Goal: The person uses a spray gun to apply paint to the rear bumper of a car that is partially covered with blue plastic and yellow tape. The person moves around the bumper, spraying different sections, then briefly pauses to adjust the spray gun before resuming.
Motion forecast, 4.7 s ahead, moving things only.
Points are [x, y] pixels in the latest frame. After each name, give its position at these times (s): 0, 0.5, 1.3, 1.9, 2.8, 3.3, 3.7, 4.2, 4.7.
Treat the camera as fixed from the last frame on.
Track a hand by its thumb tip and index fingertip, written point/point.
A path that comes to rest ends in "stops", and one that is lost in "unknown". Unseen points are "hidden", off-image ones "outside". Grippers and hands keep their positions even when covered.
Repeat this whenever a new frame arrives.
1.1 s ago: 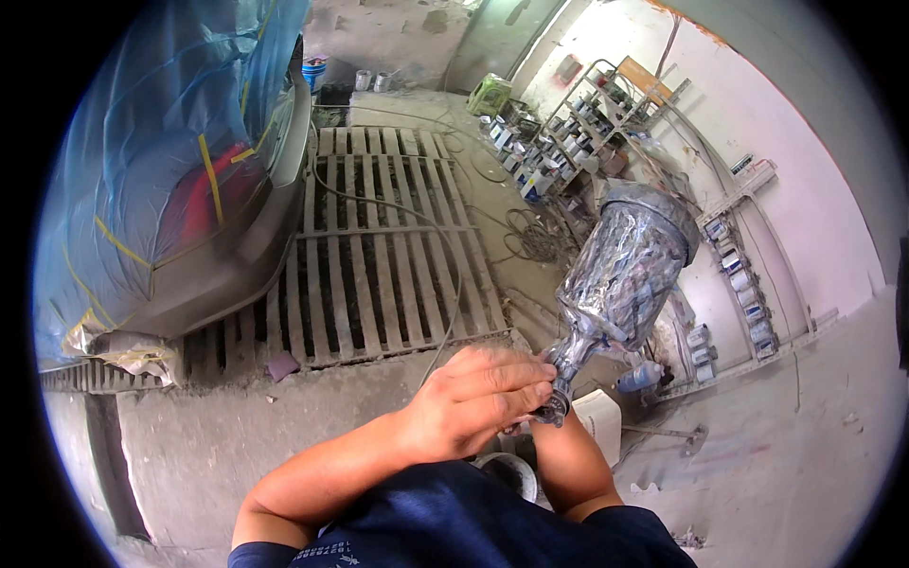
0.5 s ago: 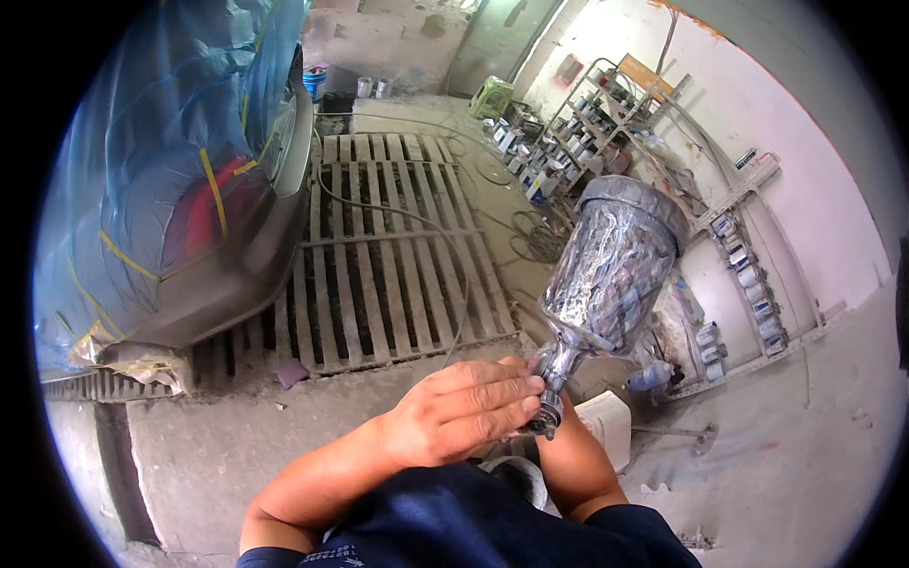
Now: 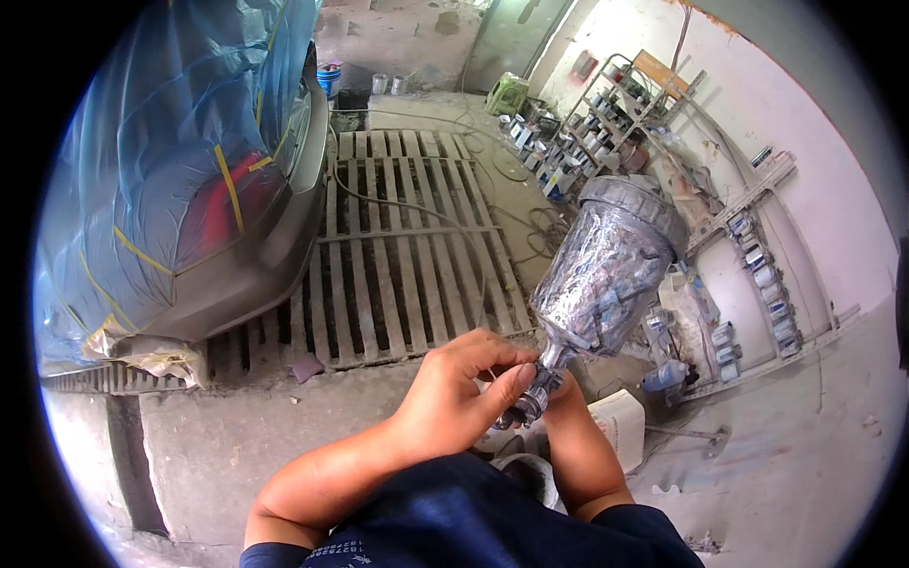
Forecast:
silver paint spray gun with cup: [589, 294] [584, 299] [570, 309] [588, 295] [573, 301] [566, 301] [563, 303] [577, 292] [565, 296]
left hand: [527, 373]/[527, 363] [522, 373]/[515, 371] [494, 386]/[493, 378] [470, 366]/[456, 373] [498, 356]/[502, 347] [495, 356]/[492, 351] [489, 361]/[488, 350] [472, 345]/[466, 355] [420, 348]/[416, 350]
right hand: [512, 397]/[493, 376] [520, 398]/[505, 386] [508, 411]/[492, 376] [513, 388]/[501, 365] [510, 395]/[495, 372] [504, 394]/[490, 368] [503, 394]/[487, 363] [512, 371]/[493, 356] [504, 372]/[491, 357]

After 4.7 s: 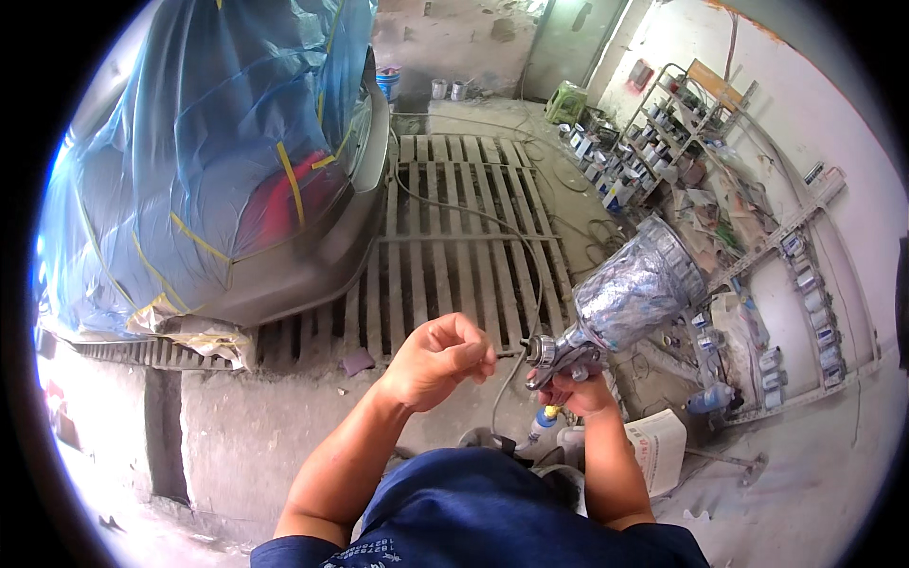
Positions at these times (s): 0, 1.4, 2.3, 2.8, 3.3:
silver paint spray gun with cup: [619, 308] [474, 303] [381, 299] [344, 334] [381, 335]
left hand: [477, 348]/[473, 350] [324, 476]/[327, 484] [309, 521]/[317, 529] [264, 503]/[271, 512] [273, 517]/[275, 521]
right hand: [555, 379]/[543, 364] [454, 359]/[457, 359] [382, 356]/[387, 358] [338, 378]/[343, 382] [359, 375]/[362, 377]

